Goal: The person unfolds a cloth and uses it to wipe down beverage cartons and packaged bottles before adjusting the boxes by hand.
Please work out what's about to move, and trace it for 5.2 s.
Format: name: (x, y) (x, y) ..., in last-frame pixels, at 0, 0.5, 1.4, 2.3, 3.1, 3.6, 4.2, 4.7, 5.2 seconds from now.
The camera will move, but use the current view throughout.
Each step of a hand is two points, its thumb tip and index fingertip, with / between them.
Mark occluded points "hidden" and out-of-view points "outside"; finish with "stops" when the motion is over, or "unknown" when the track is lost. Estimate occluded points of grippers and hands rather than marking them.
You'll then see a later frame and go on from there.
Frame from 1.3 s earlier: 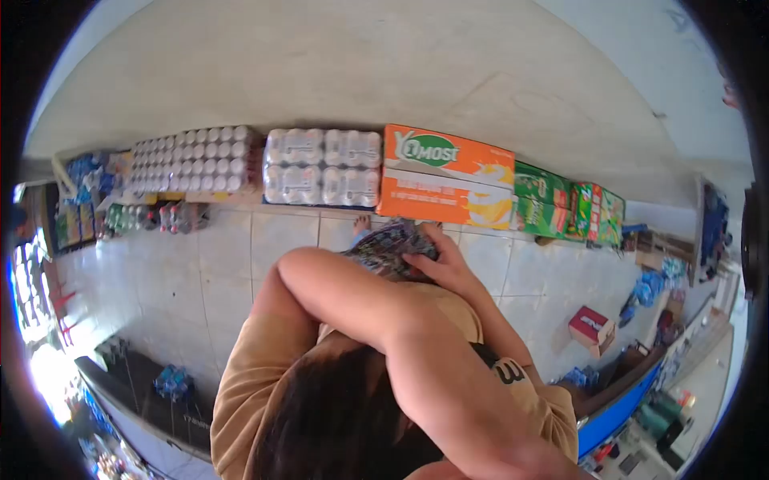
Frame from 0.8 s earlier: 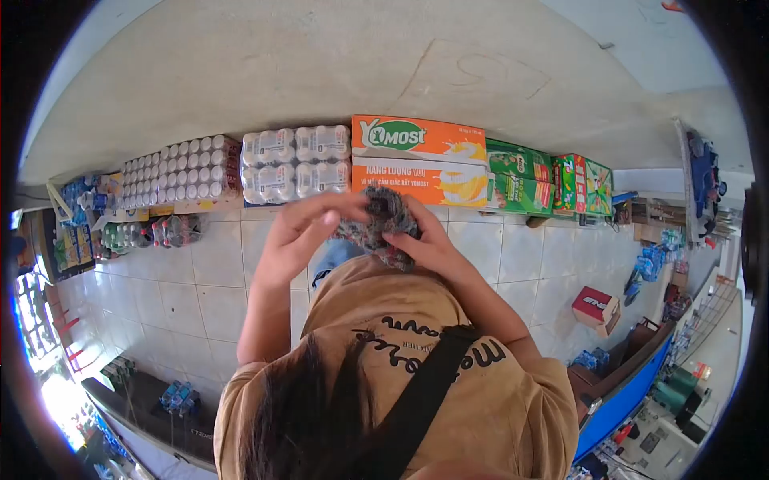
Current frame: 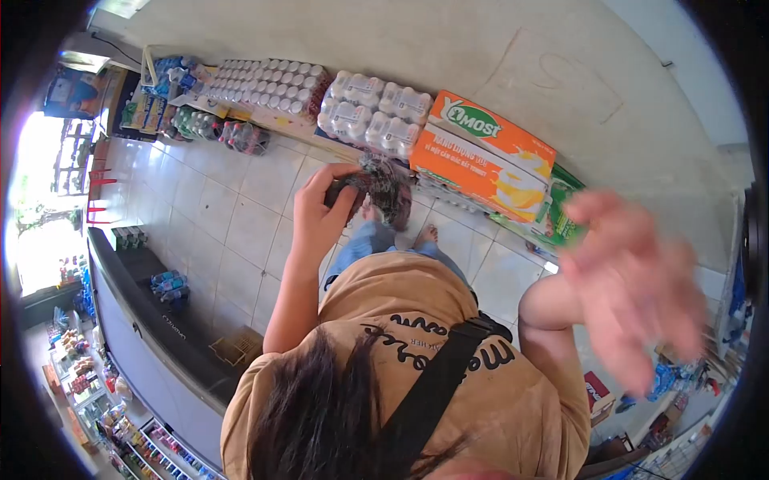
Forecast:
dark patterned cloth: (382, 188) (312, 181) (216, 155) (178, 86) (186, 67) (213, 57) (216, 66) (192, 69) (194, 80)
left hand: (350, 193)/(354, 174) (283, 183)/(285, 165) (207, 162)/(207, 148) (174, 97)/(174, 86) (178, 70)/(182, 57) (150, 59)/(148, 37) (112, 69)/(103, 71) (189, 72)/(199, 62) (192, 76)/(199, 69)
right hand: (630, 385)/(622, 325) outside (56, 211)/(62, 206) (188, 93)/(182, 83) (196, 72)/(199, 67) (213, 58)/(217, 50) (217, 66)/(222, 56) (196, 71)/(197, 65) (197, 81)/(206, 76)

